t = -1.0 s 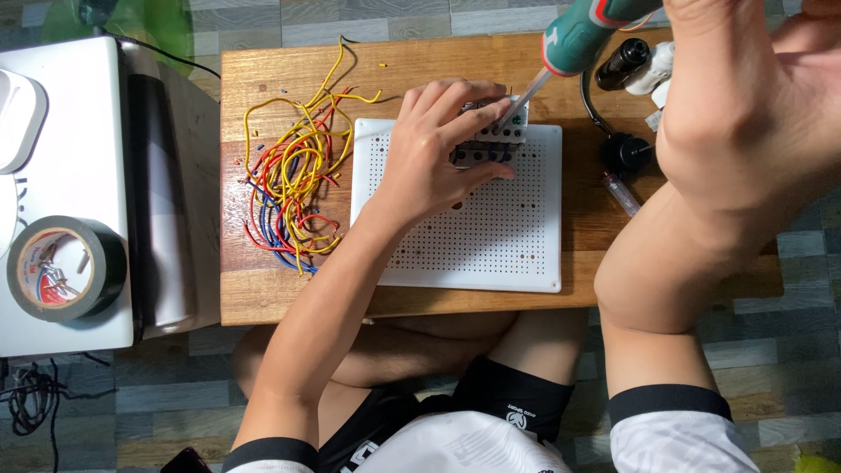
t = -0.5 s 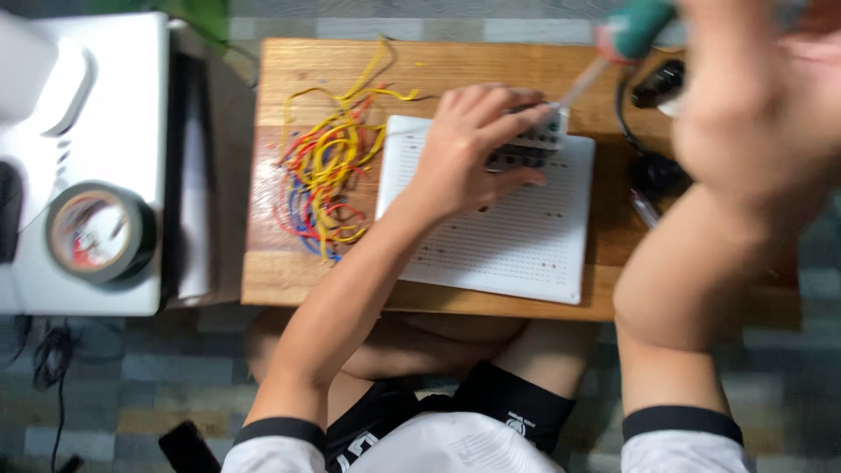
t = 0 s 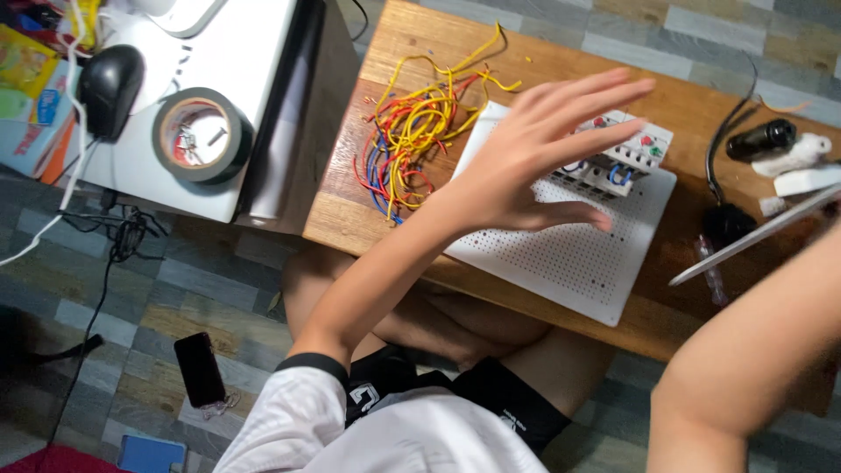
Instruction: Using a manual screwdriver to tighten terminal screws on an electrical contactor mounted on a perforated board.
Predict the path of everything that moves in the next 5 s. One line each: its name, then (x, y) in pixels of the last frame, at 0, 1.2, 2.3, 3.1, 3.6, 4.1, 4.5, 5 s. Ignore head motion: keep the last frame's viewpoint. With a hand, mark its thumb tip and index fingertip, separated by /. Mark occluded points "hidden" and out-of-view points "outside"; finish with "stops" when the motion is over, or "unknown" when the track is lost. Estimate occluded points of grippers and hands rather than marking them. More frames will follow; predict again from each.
green and red screwdriver: hidden (732, 142) (689, 138) (700, 144) (713, 147) (730, 150) (721, 151) (721, 150)
bundle of yellow, red and blue wires: (414, 135) (421, 106) (419, 104) (429, 111) (430, 103) (431, 97) (422, 121) (417, 122)
left hand: (601, 225)/(634, 121) (387, 142)/(384, 144) (378, 121)/(382, 112) (411, 116)/(417, 109) (420, 130)/(428, 125) (412, 137)/(421, 132) (416, 106)/(419, 110) (424, 102)/(430, 98)

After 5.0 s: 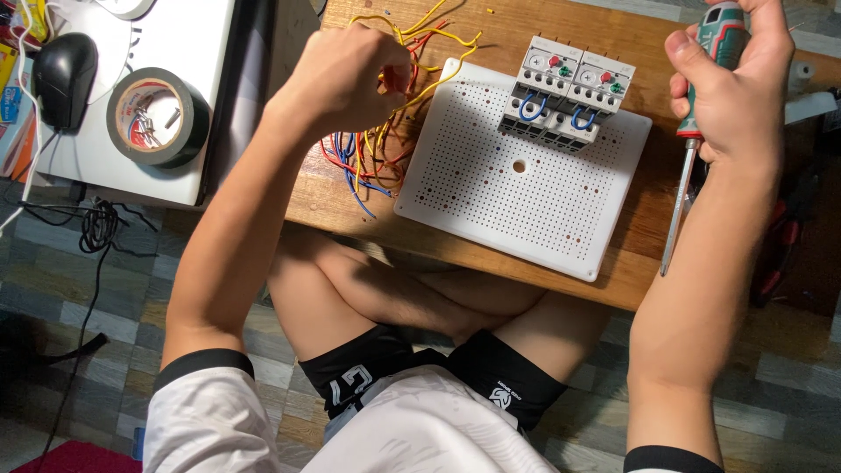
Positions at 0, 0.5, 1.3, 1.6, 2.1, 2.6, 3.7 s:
green and red screwdriver: (695, 116) (697, 114) (699, 114) (696, 115) (696, 112) (704, 111) (619, 121)
left hand: (386, 95)/(390, 89) (391, 83)/(396, 82) (385, 56)/(414, 35) (389, 50)/(419, 44) (401, 56)/(430, 51) (417, 42)/(418, 32) (404, 10)/(404, 4)
right hand: (673, 41)/(715, 0) (677, 38)/outside (679, 38)/outside (678, 43)/(716, 2) (676, 38)/outside (691, 31)/outside (640, 82)/(643, 27)

